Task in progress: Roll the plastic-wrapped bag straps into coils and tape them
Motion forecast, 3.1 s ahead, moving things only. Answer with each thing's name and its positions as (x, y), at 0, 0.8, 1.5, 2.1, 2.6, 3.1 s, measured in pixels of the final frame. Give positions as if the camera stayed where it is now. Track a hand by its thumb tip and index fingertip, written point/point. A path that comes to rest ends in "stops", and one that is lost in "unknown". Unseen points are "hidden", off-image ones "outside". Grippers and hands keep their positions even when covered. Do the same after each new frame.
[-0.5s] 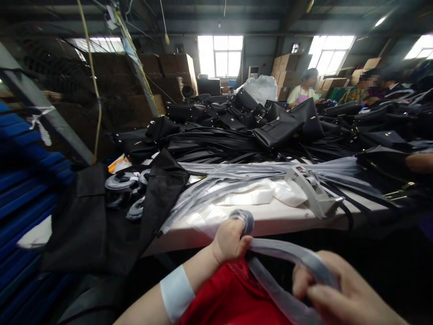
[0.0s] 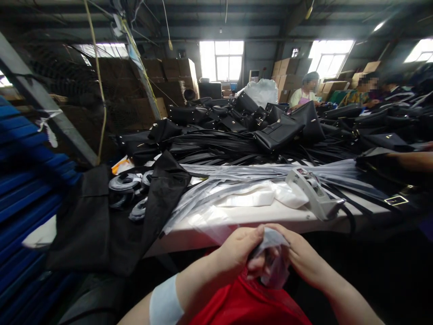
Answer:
plastic-wrapped black strap: (272, 253) (263, 238) (253, 228) (280, 224) (274, 241) (271, 226)
left hand: (261, 220)/(280, 258) (259, 221)/(262, 257) (242, 187)/(257, 197) (271, 219)/(265, 244) (271, 215)/(275, 251) (251, 199)/(275, 226)
right hand: (270, 243)/(258, 236) (281, 237)/(275, 227) (244, 277)/(235, 281) (303, 221)/(298, 226) (287, 232)/(273, 231) (275, 237)/(260, 253)

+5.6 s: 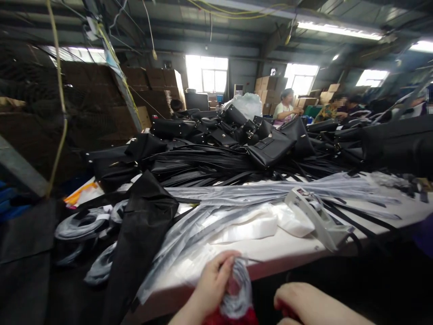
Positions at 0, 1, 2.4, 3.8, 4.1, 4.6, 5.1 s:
plastic-wrapped black strap: (237, 287) (210, 220) outside outside outside outside outside
white-faced paper strip: hidden hidden hidden (246, 230) (256, 243) (254, 241) (249, 246)
left hand: (235, 258)/(240, 258) (214, 201)/(222, 208) (272, 324)/outside outside outside outside outside
right hand: (282, 306)/(279, 305) (243, 181)/(246, 178) (258, 247)/(254, 246) (260, 234)/(259, 236) (272, 249)/(270, 254) (270, 247)/(262, 245) (261, 251)/(258, 252)

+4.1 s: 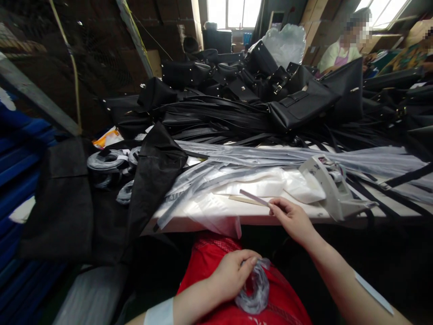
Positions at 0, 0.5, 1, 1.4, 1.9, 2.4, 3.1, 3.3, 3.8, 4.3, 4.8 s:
plastic-wrapped black strap: (254, 288) (257, 295) (256, 287) (255, 284) (256, 282) (256, 284) (256, 297) (259, 306) (257, 306) stops
white-faced paper strip: (256, 199) (254, 197) (249, 200) (248, 199) (249, 199) (249, 197) (270, 243) (283, 281) (302, 319) (274, 309) (260, 307)
left hand: (257, 258)/(264, 261) (261, 265)/(267, 268) (259, 258)/(265, 261) (257, 257)/(263, 258) (257, 255)/(264, 257) (257, 257)/(264, 259) (259, 265)/(267, 270) (263, 270)/(269, 279) (260, 272)/(266, 276) (259, 272)/(265, 276) (260, 274)/(265, 282)
right hand: (271, 206)/(268, 209) (269, 204)/(262, 201) (260, 206)/(257, 207) (260, 207)/(258, 208) (261, 206)/(257, 207) (261, 202)/(261, 205) (274, 266)/(261, 235) (287, 302)/(271, 279) (295, 317)/outside outside/(282, 314) outside

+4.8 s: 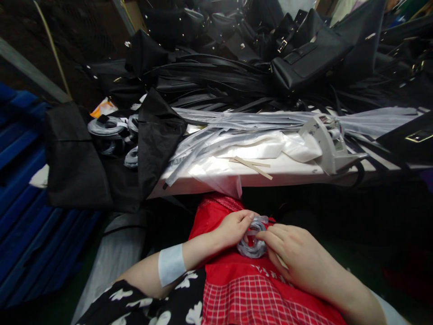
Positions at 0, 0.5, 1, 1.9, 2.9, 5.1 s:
plastic-wrapped black strap: (252, 237) (252, 242) (259, 245) (263, 246) (268, 240) (280, 218)
white-faced paper strip: (256, 233) (260, 231) (263, 229) (269, 219) (269, 222) (278, 217)
left hand: (257, 215)/(260, 222) (258, 217)/(264, 222) (265, 226)/(267, 234) (266, 229)/(272, 229) (270, 232)/(263, 224) (285, 215)/(276, 208)
right hand: (269, 246)/(259, 245) (260, 238)/(250, 235) (268, 220)/(268, 225) (260, 220)/(257, 221) (266, 229)/(266, 227) (353, 178)/(354, 186)

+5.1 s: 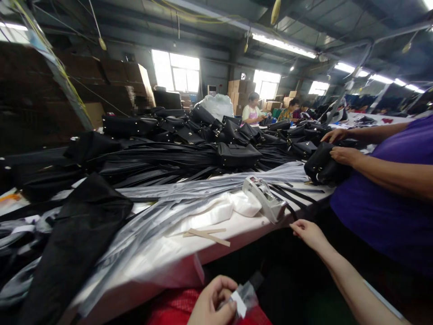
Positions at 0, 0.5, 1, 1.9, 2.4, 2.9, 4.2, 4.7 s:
plastic-wrapped black strap: (242, 302) (226, 274) (221, 276) (237, 281) (31, 238) hidden hidden hidden
plastic-wrapped black strap: hidden hidden hidden hidden hidden hidden (279, 274) (228, 281)
white-faced paper strip: (239, 302) (227, 275) (221, 274) (242, 294) hidden hidden hidden hidden
piece of clear tape: (289, 225) (231, 278) (225, 277) hidden hidden hidden hidden hidden
left hand: (242, 296)/(237, 288) (231, 279)/(225, 267) (224, 278)/(219, 267) (253, 313)/(238, 286) (71, 243)/(65, 234) (106, 218)/(108, 222) outside outside
right hand: (287, 222)/(292, 229) (231, 282)/(236, 291) (223, 278)/(233, 292) (234, 305)/(234, 305) unknown

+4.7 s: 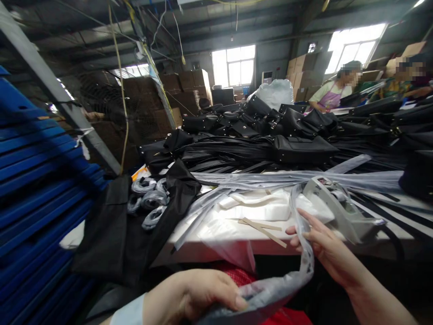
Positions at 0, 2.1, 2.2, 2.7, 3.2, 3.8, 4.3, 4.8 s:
plastic-wrapped black strap: (291, 282) outside outside (274, 316) (295, 299) (275, 311) (247, 246) (309, 266)
left hand: (244, 312)/(238, 320) outside (265, 314)/outside outside (266, 302)/outside outside (223, 206)/(234, 194) (268, 291)/(251, 312)
right hand: (300, 231)/(298, 211) (322, 285)/(324, 287) (326, 282)/(324, 272) (282, 320)/(264, 294) (341, 276)/(351, 297) (302, 317)/outside (264, 308)/(258, 309) (370, 272)/(361, 251)

